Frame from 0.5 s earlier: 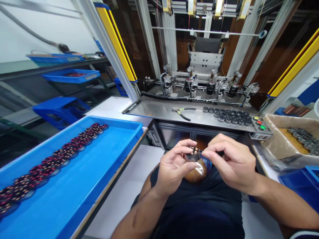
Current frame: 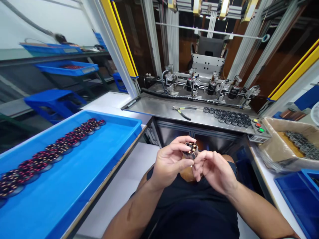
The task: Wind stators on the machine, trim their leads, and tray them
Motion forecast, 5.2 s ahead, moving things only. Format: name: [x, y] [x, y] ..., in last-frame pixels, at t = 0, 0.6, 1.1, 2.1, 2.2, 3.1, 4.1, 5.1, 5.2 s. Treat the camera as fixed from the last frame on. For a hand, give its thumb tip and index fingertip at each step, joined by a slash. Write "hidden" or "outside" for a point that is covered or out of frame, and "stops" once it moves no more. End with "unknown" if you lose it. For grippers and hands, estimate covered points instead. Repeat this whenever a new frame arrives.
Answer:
copper-wound stator: [191, 151] [197, 158] [191, 158] [187, 167] [188, 163] [150, 152] [173, 149] [177, 153] [177, 153]
green-handled wire cutters: [182, 112] [182, 112] [182, 112] [182, 112] [182, 112] [180, 110] [199, 172] [194, 173] [194, 172]
left hand: [194, 164]/[188, 151] [198, 177]/[195, 148] [193, 169]/[192, 150] [187, 173]/[191, 162] [185, 170]/[191, 158] [148, 149]/[150, 144] [174, 147]/[176, 141] [181, 158]/[179, 144] [181, 158]/[178, 145]
right hand: [211, 152]/[194, 163] [197, 165]/[197, 151] [203, 160]/[203, 165] [209, 156]/[209, 156] [198, 178]/[201, 160] [179, 116]/[180, 107] [202, 191]/[193, 169] [197, 185]/[188, 164] [198, 185]/[188, 167]

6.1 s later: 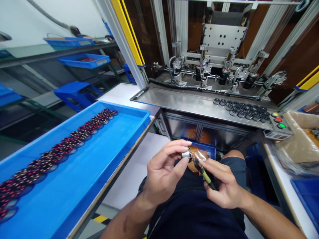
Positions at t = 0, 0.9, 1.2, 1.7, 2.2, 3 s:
green-handled wire cutters: [204, 173] [205, 167] [210, 155] [221, 168] [211, 180] [206, 175]
left hand: [186, 159]/[187, 151] [189, 161]/[191, 153] [188, 163]/[190, 154] [185, 161]/[187, 153] [182, 161]/[180, 154] [180, 167]/[174, 157]
right hand: [207, 183]/[198, 161] [207, 180]/[199, 157] [210, 169]/[202, 149] [223, 184]/[209, 160] [223, 207]/[214, 170] [213, 202]/[196, 171]

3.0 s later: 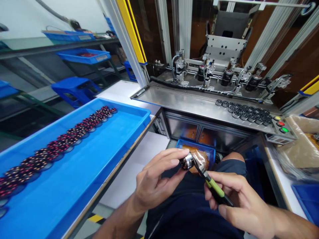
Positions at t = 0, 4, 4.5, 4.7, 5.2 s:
green-handled wire cutters: [212, 183] [186, 99] stops

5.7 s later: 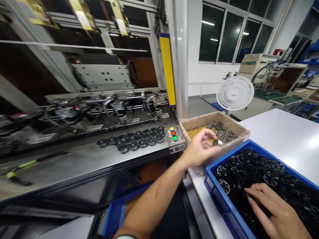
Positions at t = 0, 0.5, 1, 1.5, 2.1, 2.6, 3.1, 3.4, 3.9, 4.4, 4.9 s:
steel stator core: [218, 143] [211, 219] outside [231, 234] [224, 214] [209, 215] [223, 217] outside [229, 235] [230, 237] [183, 194]
black plastic end cap: hidden outside outside outside [228, 219] [203, 219] [216, 215] hidden hidden hidden hidden
black plastic end cap: hidden hidden hidden hidden hidden hidden [248, 214] outside outside outside [187, 197]
left hand: [219, 146]/[217, 137] outside/[218, 203] outside/[246, 228] outside/[239, 218] [230, 231]/[227, 200] [218, 223]/[218, 205] outside/[231, 203] outside/[248, 226] outside/[237, 218] outside/[240, 222] [184, 202]/[189, 179]
right hand: [253, 200]/[244, 191] outside/[249, 235] outside outside/[242, 233] [248, 214]/[246, 192] [247, 203]/[251, 204] [253, 209]/[244, 201] outside/[249, 238] outside/[241, 236] outside/[239, 233] [239, 224]/[229, 209]

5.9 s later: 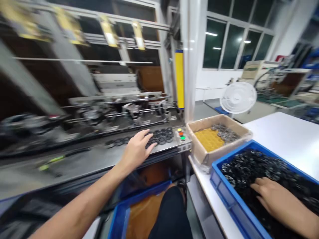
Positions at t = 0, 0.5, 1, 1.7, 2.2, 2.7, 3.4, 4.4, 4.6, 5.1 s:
steel stator core: hidden hidden hidden [200, 184] [233, 203] [234, 205] [234, 202] [217, 189] [217, 194] [226, 197]
black plastic end cap: hidden hidden hidden hidden [244, 209] [242, 209] [243, 207] [218, 194] [216, 197] [221, 196]
left hand: [154, 141]/[153, 134] [219, 137]/[217, 135] [221, 138]/[220, 134] [208, 193]/[206, 175] [244, 227]/[236, 194] [250, 230]/[239, 193] [250, 234]/[240, 192] [223, 192]/[219, 183] [228, 199]/[225, 191] [235, 209]/[233, 188]
right hand: [258, 192]/[251, 194] [259, 192]/[250, 193] [256, 197]/[247, 192] [247, 194]/[239, 189] [251, 210]/[243, 201] [252, 219]/[244, 203] [248, 220]/[246, 201] [247, 178]/[247, 177] [241, 189]/[235, 184] [249, 194]/[244, 190]

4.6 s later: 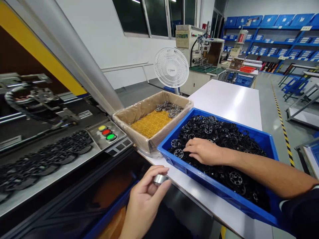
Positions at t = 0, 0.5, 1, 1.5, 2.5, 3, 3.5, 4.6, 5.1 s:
steel stator core: [160, 179] [165, 179] [170, 183] [168, 183] outside hidden hidden hidden hidden
black plastic end cap: [159, 184] [160, 181] [165, 185] [163, 186] hidden hidden hidden hidden hidden
black plastic end cap: hidden [182, 168] [174, 183] [174, 182] outside hidden hidden hidden hidden
left hand: [171, 177]/[170, 170] [174, 185]/[172, 165] [184, 192]/[175, 168] [184, 194]/[174, 167] outside outside [165, 116]/[163, 113] [187, 178]/[182, 153] [188, 179]/[180, 155]
right hand: [190, 155]/[185, 153] [186, 161]/[179, 162] [183, 186]/[169, 178] [181, 185]/[170, 179] unknown

